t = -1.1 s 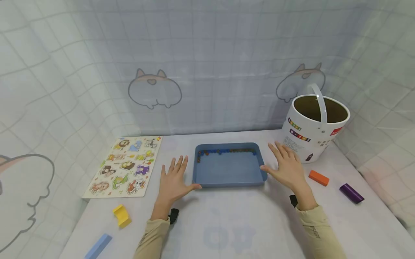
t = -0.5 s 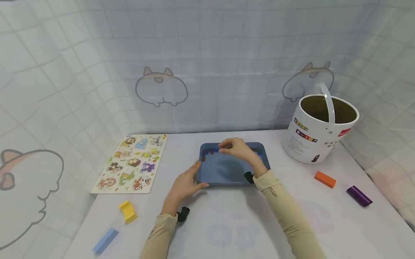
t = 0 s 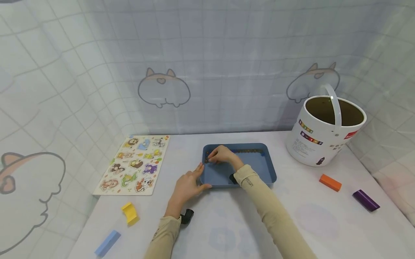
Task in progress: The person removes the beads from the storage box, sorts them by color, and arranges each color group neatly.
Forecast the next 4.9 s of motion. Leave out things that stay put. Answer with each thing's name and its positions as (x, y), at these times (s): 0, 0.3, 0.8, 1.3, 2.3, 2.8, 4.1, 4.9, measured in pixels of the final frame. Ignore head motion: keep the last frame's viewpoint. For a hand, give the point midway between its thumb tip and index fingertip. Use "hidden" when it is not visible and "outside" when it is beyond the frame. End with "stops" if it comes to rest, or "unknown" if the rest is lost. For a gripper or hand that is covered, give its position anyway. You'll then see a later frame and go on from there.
red bead: (207, 160) (206, 162) (209, 166) (213, 170) (197, 205) (196, 211) stops
left hand: (201, 177) (202, 176) (202, 175) (201, 175) (198, 170) stops
right hand: (202, 160) (199, 163) (201, 169) (206, 173) (190, 206) (199, 183) (203, 155) (202, 151)

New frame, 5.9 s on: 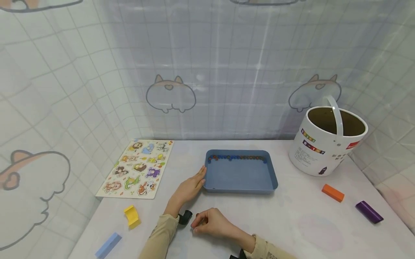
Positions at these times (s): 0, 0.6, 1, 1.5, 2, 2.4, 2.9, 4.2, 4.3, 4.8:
brown bead: (207, 179) (207, 179) (207, 179) (208, 175) (208, 172) (209, 170) (212, 160) (204, 216) stops
right hand: (187, 231) (190, 221) (209, 169) (205, 169) (202, 176) (203, 174) (206, 163) (198, 218) (198, 219) (200, 192)

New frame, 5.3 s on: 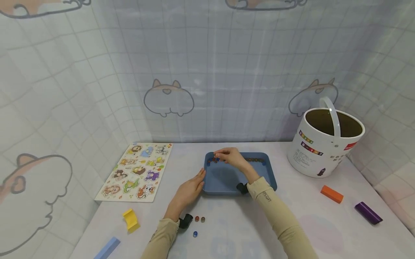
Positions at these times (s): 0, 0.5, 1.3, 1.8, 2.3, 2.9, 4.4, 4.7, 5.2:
blue bead: (209, 163) (209, 163) (209, 164) (208, 157) (212, 159) (204, 200) (202, 236) stops
right hand: (209, 155) (206, 158) (202, 165) (202, 157) (206, 159) (199, 201) (203, 198) (213, 163) (221, 153)

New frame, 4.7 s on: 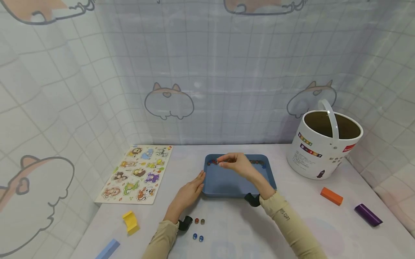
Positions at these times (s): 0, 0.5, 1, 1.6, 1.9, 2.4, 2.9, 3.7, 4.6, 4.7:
blue bead: (230, 163) (230, 163) (229, 163) (229, 165) (224, 160) (214, 173) (208, 211) (208, 237) stops
right hand: (213, 164) (220, 154) (223, 162) (223, 167) (218, 161) (208, 174) (202, 212) (199, 242) (211, 170) (213, 163)

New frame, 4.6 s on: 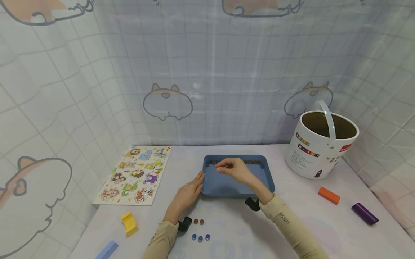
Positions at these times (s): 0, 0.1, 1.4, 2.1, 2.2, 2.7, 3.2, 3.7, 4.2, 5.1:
blue bead: hidden hidden (224, 161) (223, 162) (224, 160) (225, 153) (217, 178) (211, 221) (214, 237) (214, 240)
right hand: (210, 170) (212, 163) (217, 161) (217, 163) (218, 160) (219, 152) (211, 179) (206, 224) (205, 242) (215, 165)

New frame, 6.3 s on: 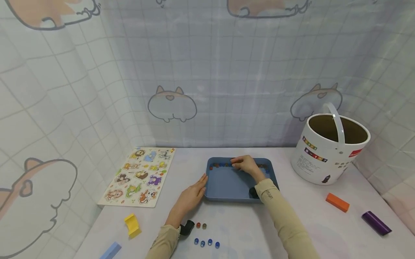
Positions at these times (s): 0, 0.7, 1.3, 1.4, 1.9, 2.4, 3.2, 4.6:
blue bead: (234, 165) (233, 166) (230, 163) (229, 163) (225, 199) (222, 233) (224, 247) (224, 247)
right hand: (227, 165) (228, 167) (225, 164) (224, 163) (219, 201) (216, 236) (218, 227) (225, 163)

